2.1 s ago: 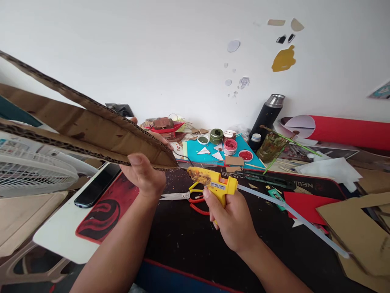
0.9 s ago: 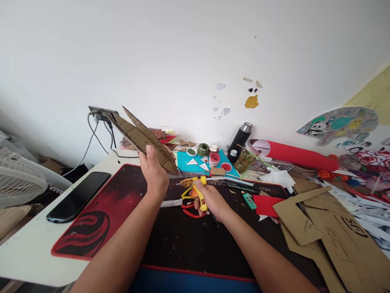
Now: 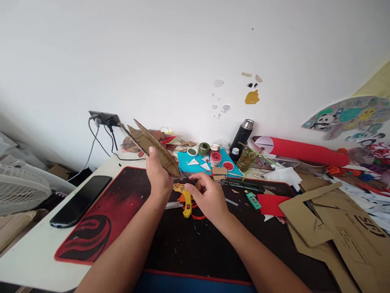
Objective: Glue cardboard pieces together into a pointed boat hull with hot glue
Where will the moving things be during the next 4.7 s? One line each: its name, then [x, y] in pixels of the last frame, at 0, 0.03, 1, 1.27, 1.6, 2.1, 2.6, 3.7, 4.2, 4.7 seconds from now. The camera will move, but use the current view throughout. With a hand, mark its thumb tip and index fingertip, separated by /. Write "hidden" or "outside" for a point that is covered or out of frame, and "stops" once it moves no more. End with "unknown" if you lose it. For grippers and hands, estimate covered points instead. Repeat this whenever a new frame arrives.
cardboard boat hull: [154, 150] [154, 150] [161, 151] [163, 152] [165, 152] [169, 153] stops
left hand: [149, 145]/[163, 150] [149, 145]/[164, 150] [158, 148]/[172, 156] [160, 148]/[173, 155] [162, 148]/[175, 155] [165, 148]/[178, 156] [163, 148]/[175, 155] [167, 150]/[178, 158] [163, 148]/[175, 155] [163, 148]/[175, 155]
right hand: [186, 183]/[187, 181] [184, 183]/[186, 180] [185, 182]/[185, 183] [186, 182]/[186, 186] [189, 182]/[187, 189] [191, 184]/[190, 190] [192, 184]/[189, 187] [190, 185]/[189, 187] [192, 185]/[190, 188] [188, 186]/[188, 185]

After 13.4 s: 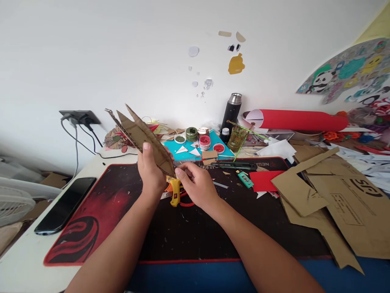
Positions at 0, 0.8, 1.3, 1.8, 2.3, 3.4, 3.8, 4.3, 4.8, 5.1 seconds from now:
cardboard boat hull: [146, 142] [145, 142] [146, 142] [146, 143] [147, 143] [158, 145] [153, 148] [159, 151] stops
black smartphone: [66, 205] [66, 205] [66, 205] [66, 205] [66, 205] [66, 205] [66, 205] [66, 205] [75, 194] [80, 190]
left hand: [141, 141]/[157, 146] [140, 139]/[156, 145] [140, 139]/[157, 145] [141, 139]/[157, 145] [141, 139]/[157, 145] [129, 133]/[163, 139] [142, 142]/[163, 150] [89, 185]/[70, 185] [95, 185]/[80, 183] [97, 182]/[79, 178]

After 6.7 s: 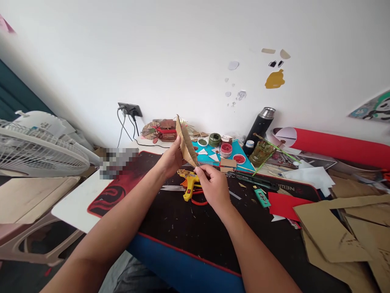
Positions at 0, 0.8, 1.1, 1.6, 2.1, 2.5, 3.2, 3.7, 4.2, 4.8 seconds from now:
cardboard boat hull: [186, 143] [174, 141] [176, 142] [179, 143] [177, 141] [172, 139] [176, 141] [177, 142] [175, 143] [180, 144]
left hand: [182, 132]/[192, 142] [175, 135]/[182, 141] [176, 136]/[184, 142] [182, 140]/[187, 145] [180, 140]/[187, 145] [174, 137]/[182, 141] [177, 139]/[186, 142] [177, 140]/[186, 143] [172, 137]/[183, 141] [179, 141]/[189, 144]
right hand: [196, 167]/[193, 173] [193, 171]/[191, 175] [192, 170]/[191, 173] [192, 171]/[190, 175] [193, 171]/[190, 175] [192, 171]/[190, 175] [193, 171]/[190, 176] [191, 171]/[189, 177] stops

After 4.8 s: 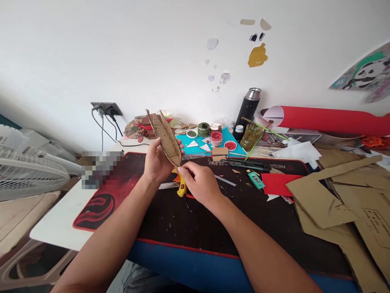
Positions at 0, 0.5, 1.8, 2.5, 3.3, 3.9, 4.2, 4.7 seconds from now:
cardboard boat hull: [165, 138] [164, 137] [167, 140] [174, 146] [191, 156] stops
left hand: [163, 135]/[175, 138] [162, 135]/[174, 136] [164, 139]/[176, 138] [171, 140]/[185, 143] [186, 151]/[197, 155] stops
right hand: [179, 167]/[178, 173] [179, 167]/[178, 175] [176, 169]/[178, 178] [194, 148]/[192, 163] [199, 144]/[204, 163] stops

